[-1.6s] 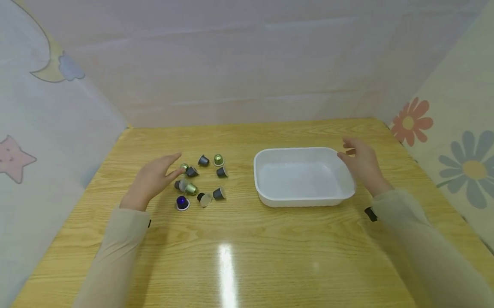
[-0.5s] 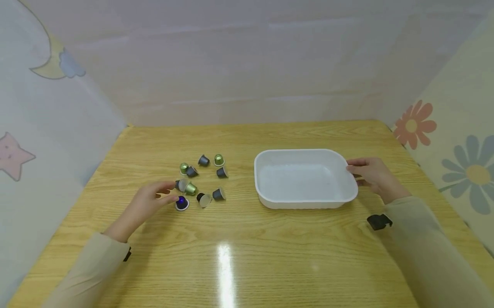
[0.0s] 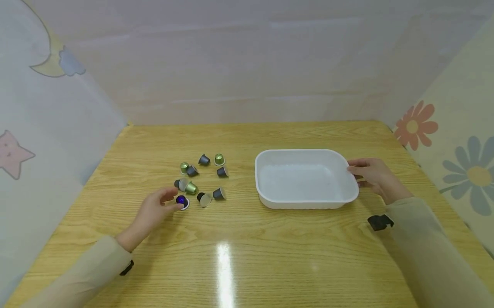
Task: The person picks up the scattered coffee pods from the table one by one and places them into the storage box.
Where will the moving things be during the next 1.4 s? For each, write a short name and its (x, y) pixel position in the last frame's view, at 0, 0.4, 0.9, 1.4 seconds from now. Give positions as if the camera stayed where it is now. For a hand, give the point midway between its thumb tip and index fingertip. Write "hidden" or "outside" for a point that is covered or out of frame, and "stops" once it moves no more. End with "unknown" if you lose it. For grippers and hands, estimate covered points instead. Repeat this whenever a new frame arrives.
dark blue coffee pod: (181, 202) (181, 201) (185, 202) (200, 194)
left hand: (184, 198) (187, 201) (191, 200) (204, 192)

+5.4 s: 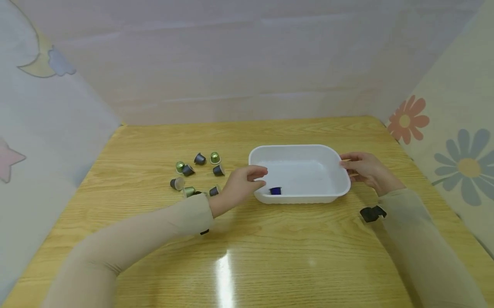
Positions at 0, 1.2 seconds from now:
left hand: (272, 177) (217, 185)

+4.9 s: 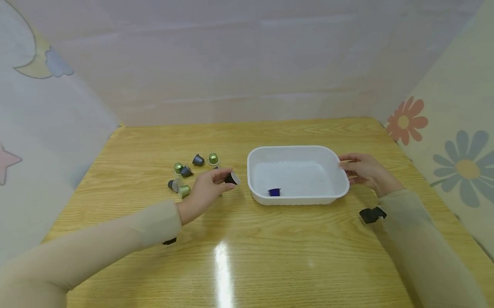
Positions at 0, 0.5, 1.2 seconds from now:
black coffee pod: (232, 178) (245, 174) (261, 165)
left hand: (238, 178) (254, 174) (270, 165)

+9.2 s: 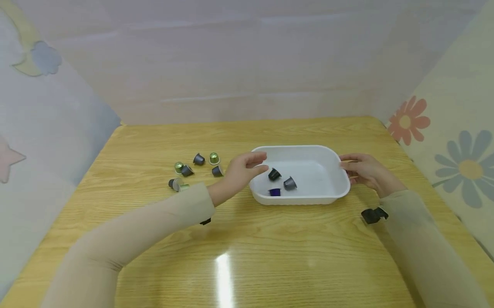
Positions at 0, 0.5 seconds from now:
left hand: (274, 161) (248, 158)

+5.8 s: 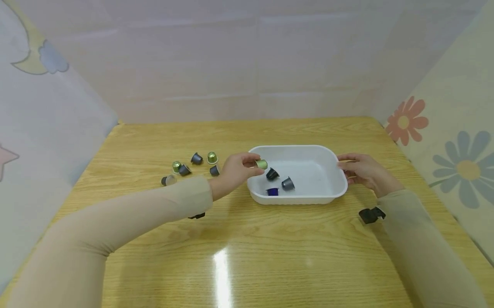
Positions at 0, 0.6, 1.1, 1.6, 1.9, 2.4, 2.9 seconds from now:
metallic green coffee pod: (262, 164) (273, 163) (283, 162) (286, 162) (287, 163) (289, 165) (295, 173)
left hand: (268, 165) (280, 163) (289, 162) (292, 163) (293, 163) (295, 164) (286, 156)

